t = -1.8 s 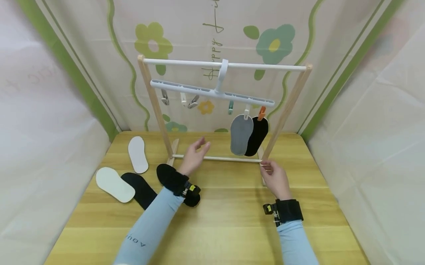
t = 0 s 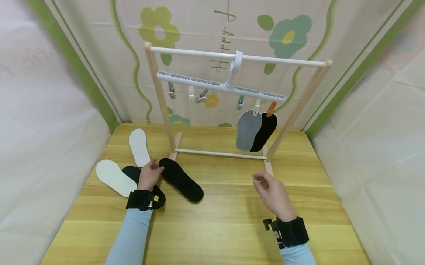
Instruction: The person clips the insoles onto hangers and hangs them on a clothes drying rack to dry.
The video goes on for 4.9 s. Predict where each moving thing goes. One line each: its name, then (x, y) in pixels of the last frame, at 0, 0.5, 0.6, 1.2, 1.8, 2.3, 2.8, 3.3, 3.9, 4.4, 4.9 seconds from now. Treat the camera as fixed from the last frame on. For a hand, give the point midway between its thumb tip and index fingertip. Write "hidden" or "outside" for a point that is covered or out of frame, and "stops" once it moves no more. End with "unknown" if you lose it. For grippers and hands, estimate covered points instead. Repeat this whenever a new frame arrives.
black insole: (181, 180) (180, 180) (180, 180) (189, 172) (206, 154) (214, 149) (219, 144) (224, 142) (227, 140) (229, 138) (231, 137)
left hand: (157, 163) (157, 163) (158, 162) (177, 150) (202, 136) (212, 128) (219, 123) (225, 122) (229, 119) (231, 116) (232, 115)
right hand: (254, 180) (257, 156) (258, 147) (249, 111) (242, 105) (243, 97) (239, 97) stops

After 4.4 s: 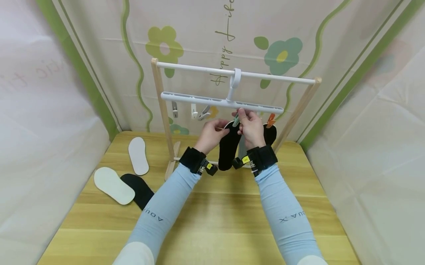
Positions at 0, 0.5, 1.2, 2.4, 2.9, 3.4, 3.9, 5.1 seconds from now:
black insole: (228, 146) (230, 146) (230, 143) (232, 138) stops
left hand: (230, 126) (231, 125) (229, 124) (229, 122) (222, 126) (200, 144) (178, 159) (110, 159)
right hand: (239, 109) (238, 109) (238, 108) (246, 115) (259, 135) (264, 158) (262, 175) (254, 195)

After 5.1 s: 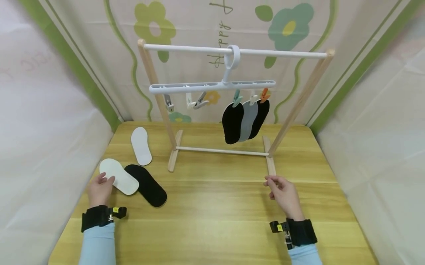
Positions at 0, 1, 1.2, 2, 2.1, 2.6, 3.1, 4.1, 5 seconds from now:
cream white insole: (119, 177) (120, 176) (119, 174) (124, 156) (128, 156) (160, 157) (185, 161) (201, 155) (201, 150)
left hand: (105, 175) (102, 173) (101, 173) (106, 147) (111, 146) (150, 147) (179, 149) (196, 145) (197, 140)
right hand: (268, 180) (266, 180) (266, 180) (266, 178) (266, 178) (263, 171) (257, 159) (212, 103) (210, 100)

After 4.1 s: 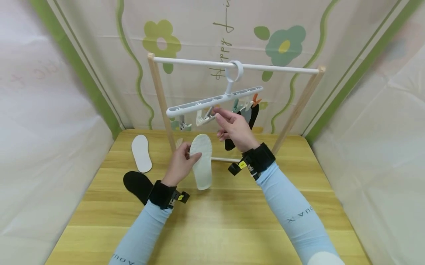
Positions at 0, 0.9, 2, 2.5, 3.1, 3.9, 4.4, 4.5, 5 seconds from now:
cream white insole: (202, 161) (202, 156) (211, 146) (213, 144) (214, 142) (214, 140) (214, 139) (214, 138) (213, 134)
left hand: (198, 151) (199, 146) (209, 138) (211, 135) (212, 132) (210, 129) stops

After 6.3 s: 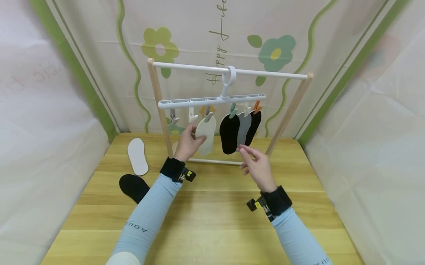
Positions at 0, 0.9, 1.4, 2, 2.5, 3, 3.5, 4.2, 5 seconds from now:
black insole: (136, 189) (136, 189) (136, 189) (136, 189) (136, 189) (146, 191) (145, 192) (149, 188) (164, 171)
left hand: (202, 133) (164, 156) (133, 169) (117, 181) (117, 179) (122, 182) (120, 184) (125, 179) (148, 162)
right hand: (240, 149) (271, 177) (285, 181) (292, 185) (289, 191) (277, 192) (252, 201) (244, 199) (236, 176)

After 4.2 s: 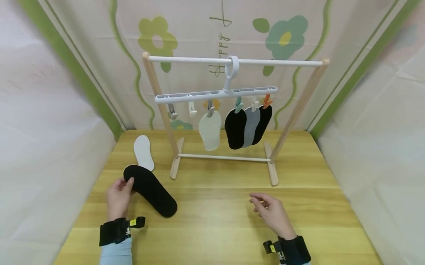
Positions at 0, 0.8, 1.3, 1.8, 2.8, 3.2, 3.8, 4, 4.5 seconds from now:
black insole: (151, 190) (164, 173) (177, 164) (184, 157) (186, 153) (188, 151) (187, 150) (189, 150) (192, 153)
left hand: (130, 178) (151, 161) (166, 152) (175, 144) (181, 138) (183, 136) (185, 136) (187, 135) (191, 138)
right hand: (252, 199) (243, 175) (222, 140) (203, 116) (191, 103) (187, 104) (189, 107) (190, 108) (194, 110)

